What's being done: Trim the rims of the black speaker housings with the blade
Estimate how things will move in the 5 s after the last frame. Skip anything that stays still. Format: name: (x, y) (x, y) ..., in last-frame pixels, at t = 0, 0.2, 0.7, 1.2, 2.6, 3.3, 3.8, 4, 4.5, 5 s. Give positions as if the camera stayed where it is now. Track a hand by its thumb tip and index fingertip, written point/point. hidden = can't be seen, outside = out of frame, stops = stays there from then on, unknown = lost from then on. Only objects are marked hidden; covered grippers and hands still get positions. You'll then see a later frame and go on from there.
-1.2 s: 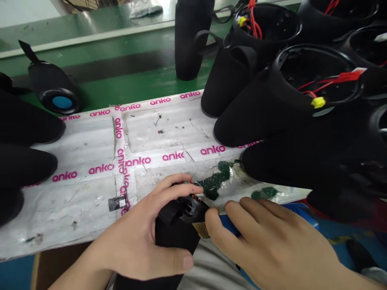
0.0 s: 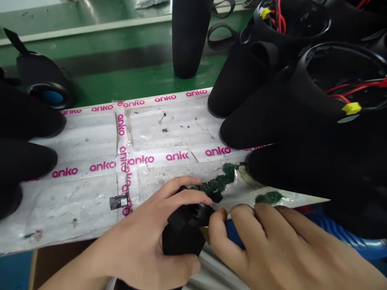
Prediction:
black speaker housing with strap: (181, 240) (178, 237) (177, 236) (178, 239) (176, 241) (177, 244) (174, 245) (175, 244) (177, 242) (183, 241)
blue-handled utility knife: (233, 232) (229, 228) (232, 231) (232, 233) (231, 229) (235, 231) (227, 236) (226, 236) (226, 238) (227, 240)
left hand: (187, 262)/(214, 205) (190, 265)/(211, 203) (192, 273)/(209, 199) (182, 259)/(212, 212) (187, 259)/(205, 202) (186, 253)/(207, 201) (194, 271)/(209, 193) (194, 273)/(209, 194) (191, 266)/(210, 199) (195, 253)/(211, 205)
right hand: (241, 224)/(216, 214) (233, 217)/(216, 216) (231, 222)/(217, 219) (239, 226)/(216, 220) (240, 226)/(215, 215) (249, 244)/(218, 222) (248, 260)/(211, 233) (232, 241)/(210, 234) (230, 238)/(209, 227) (227, 242)/(212, 235)

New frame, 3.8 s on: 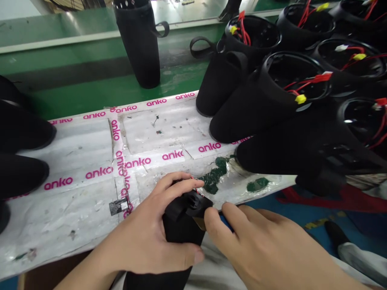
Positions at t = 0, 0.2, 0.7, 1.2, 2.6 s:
black speaker housing with strap: (179, 235) (180, 234) (181, 233) (187, 232) (183, 241)
blue-handled utility knife: (226, 221) (225, 221) (225, 223) (227, 225) (250, 234)
left hand: (200, 258)/(206, 183) (200, 260)/(206, 184) (197, 255)/(207, 188) (199, 243)/(209, 194) (203, 245)/(191, 192)
right hand: (246, 239)/(212, 220) (231, 226)/(211, 221) (229, 223)/(209, 215) (226, 227)/(213, 222) (225, 222)/(216, 199)

